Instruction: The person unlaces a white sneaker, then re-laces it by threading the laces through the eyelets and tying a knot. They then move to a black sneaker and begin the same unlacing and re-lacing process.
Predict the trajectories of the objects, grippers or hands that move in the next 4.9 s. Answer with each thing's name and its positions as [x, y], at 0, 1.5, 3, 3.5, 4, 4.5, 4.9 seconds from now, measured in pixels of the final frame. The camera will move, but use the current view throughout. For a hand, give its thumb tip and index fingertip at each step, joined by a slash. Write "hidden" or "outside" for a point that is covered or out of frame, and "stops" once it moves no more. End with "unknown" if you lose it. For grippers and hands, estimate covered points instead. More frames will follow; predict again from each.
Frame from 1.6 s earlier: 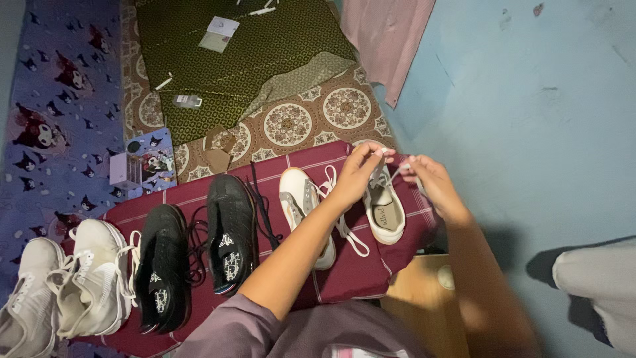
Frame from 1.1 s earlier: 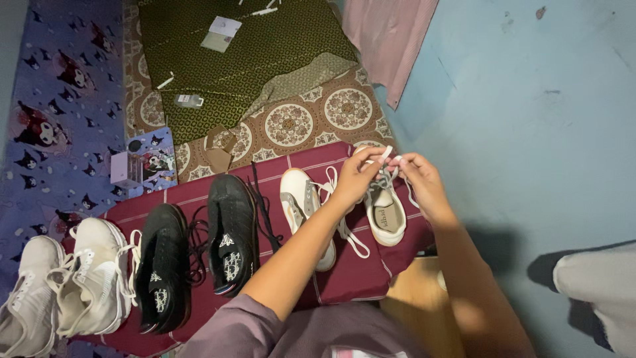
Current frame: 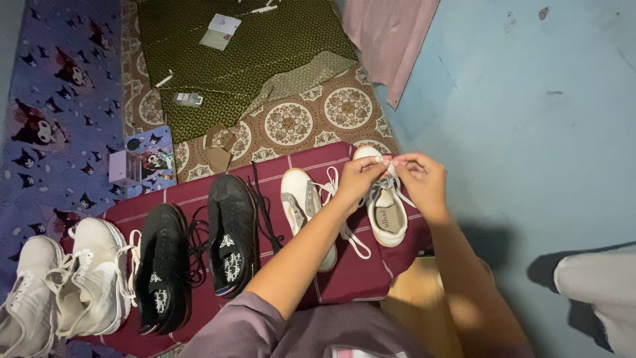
white shoelace: [388, 177] [385, 177] [380, 187] [381, 190] [381, 188] [382, 185] [386, 180]
left hand: [386, 163]/[390, 161] [381, 183]/[380, 176] [332, 187]/[338, 192] [341, 186]/[346, 191] [372, 201]/[368, 191] [374, 185]/[372, 196] [371, 157]/[390, 168]
right hand: [397, 164]/[396, 159] [388, 177]/[394, 169] [436, 152]/[432, 158] [420, 160]/[418, 161] [389, 193]/[393, 187] [399, 186]/[395, 183] [404, 195]/[400, 187]

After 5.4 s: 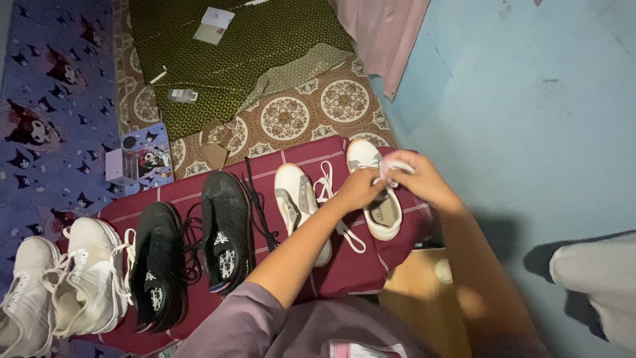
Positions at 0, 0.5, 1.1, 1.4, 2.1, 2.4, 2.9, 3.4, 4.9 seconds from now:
white shoelace: [387, 172] [378, 169] [379, 172] [376, 171] [372, 178] [373, 180] [374, 176] [378, 180] [380, 183]
left hand: [386, 183]/[386, 182] [381, 173]/[376, 167] [377, 171]/[373, 165] [375, 171]/[375, 168] [372, 184]/[365, 171] [373, 188]/[371, 170] [369, 180]/[363, 165] [372, 177]/[372, 175] [369, 210]/[364, 205]
right hand: [388, 172]/[383, 164] [382, 183]/[385, 163] [378, 181]/[382, 168] [378, 179]/[382, 170] [380, 182]/[378, 176] [377, 185]/[375, 176] [382, 182]/[381, 167] [382, 179]/[384, 174] [392, 172]/[393, 170]

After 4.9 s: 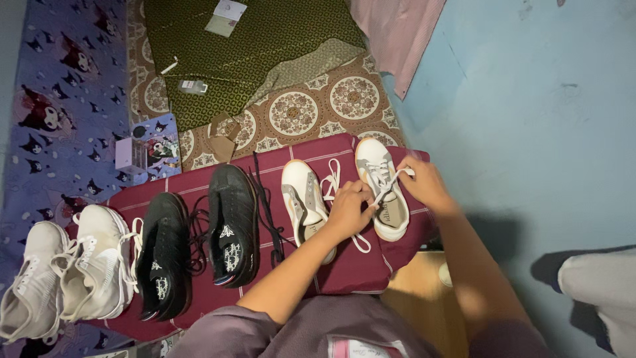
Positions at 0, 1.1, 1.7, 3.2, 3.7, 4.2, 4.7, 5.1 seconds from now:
white sneaker with grey trim: [307, 210] [311, 210] [309, 213] [315, 219] stops
white shoelace: [336, 194] [309, 228] [317, 221] [280, 226] [275, 222] [284, 223] [258, 219] [251, 230]
left hand: [376, 210]/[370, 204] [308, 224]/[303, 206] [304, 225]/[296, 204] [311, 194]/[312, 183] [303, 187]/[299, 184] [324, 205]/[307, 179] [332, 212]/[317, 184] [307, 206]/[289, 195]
right hand: [400, 172]/[401, 169] [351, 214]/[351, 207] [340, 180]/[342, 174] [319, 184]/[315, 177] [305, 188]/[305, 178] [311, 184]/[311, 179] [318, 149]/[314, 149] [305, 190]/[300, 185]

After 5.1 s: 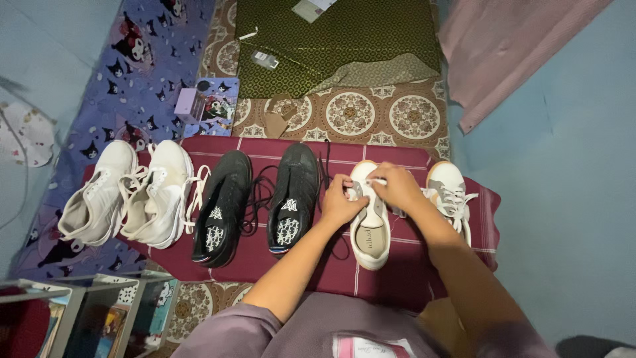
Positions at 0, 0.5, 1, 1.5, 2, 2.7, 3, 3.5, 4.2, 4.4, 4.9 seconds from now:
white shoelace: [392, 201] [404, 192] [401, 190] [364, 188] [348, 191] [370, 185] [378, 184] [363, 183] [350, 169] [357, 181] [375, 183]
left hand: [366, 200]/[349, 184] [353, 193]/[354, 185] [349, 193]/[349, 190] [309, 174]/[318, 179] [318, 164]/[315, 162] [354, 185]/[352, 184] [343, 179]/[353, 181] [353, 170]/[364, 172] [320, 139]/[333, 133] [319, 141]/[326, 142] [327, 150]/[319, 153]
right hand: [373, 184]/[369, 178] [366, 189]/[364, 187] [355, 196]/[356, 185] [356, 195]/[357, 187] [362, 191]/[363, 175] [380, 185]/[391, 176] [418, 176]/[421, 171] [364, 197]/[374, 197] [366, 195]/[376, 197] [400, 173]/[399, 164] [406, 188]/[407, 189]

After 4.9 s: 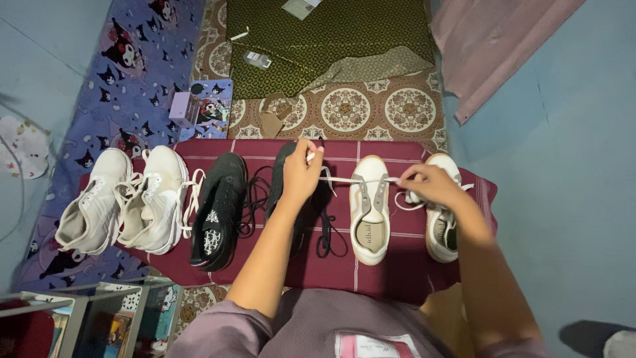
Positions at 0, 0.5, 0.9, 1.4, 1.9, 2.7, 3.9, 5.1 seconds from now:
white shoelace: [370, 181] [381, 175] [380, 174] [368, 175] [376, 180] [380, 180] [370, 182] [375, 189]
left hand: [320, 150]/[312, 153] [335, 191]/[326, 168] [350, 178]/[348, 174] [333, 159]/[338, 161] [339, 185]/[332, 187] [332, 153]/[337, 152] [337, 175]/[342, 174] [374, 181]/[381, 184]
right hand: [402, 184]/[404, 185] [421, 154]/[417, 145] [355, 195]/[363, 185] [360, 189]/[370, 183] [400, 195]/[400, 185] [451, 136]/[460, 122] [360, 190]/[368, 193] [373, 208]/[369, 203]

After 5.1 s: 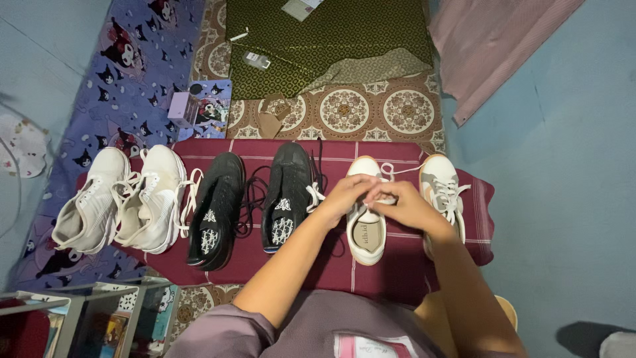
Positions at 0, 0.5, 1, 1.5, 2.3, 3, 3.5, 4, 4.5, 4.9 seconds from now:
white shoelace: [374, 189] [383, 177] [383, 181] [380, 187] [375, 177] [375, 178] [375, 178] [374, 179] [355, 188] [360, 187]
left hand: [372, 181]/[379, 184] [362, 182]/[365, 178] [377, 188]/[379, 177] [390, 222]/[385, 200] [351, 193]/[350, 187] [350, 194]/[352, 188] [349, 190]/[354, 190] [351, 186]/[348, 184] [349, 199]/[344, 186] [354, 201]/[356, 192]
right hand: [371, 208]/[367, 202] [427, 169]/[421, 171] [416, 158]/[412, 155] [434, 148]/[423, 149] [362, 189]/[362, 173] [363, 191]/[364, 185] [362, 188]/[364, 181] [358, 190]/[354, 182] [351, 189]/[351, 186] [336, 206]/[330, 204]

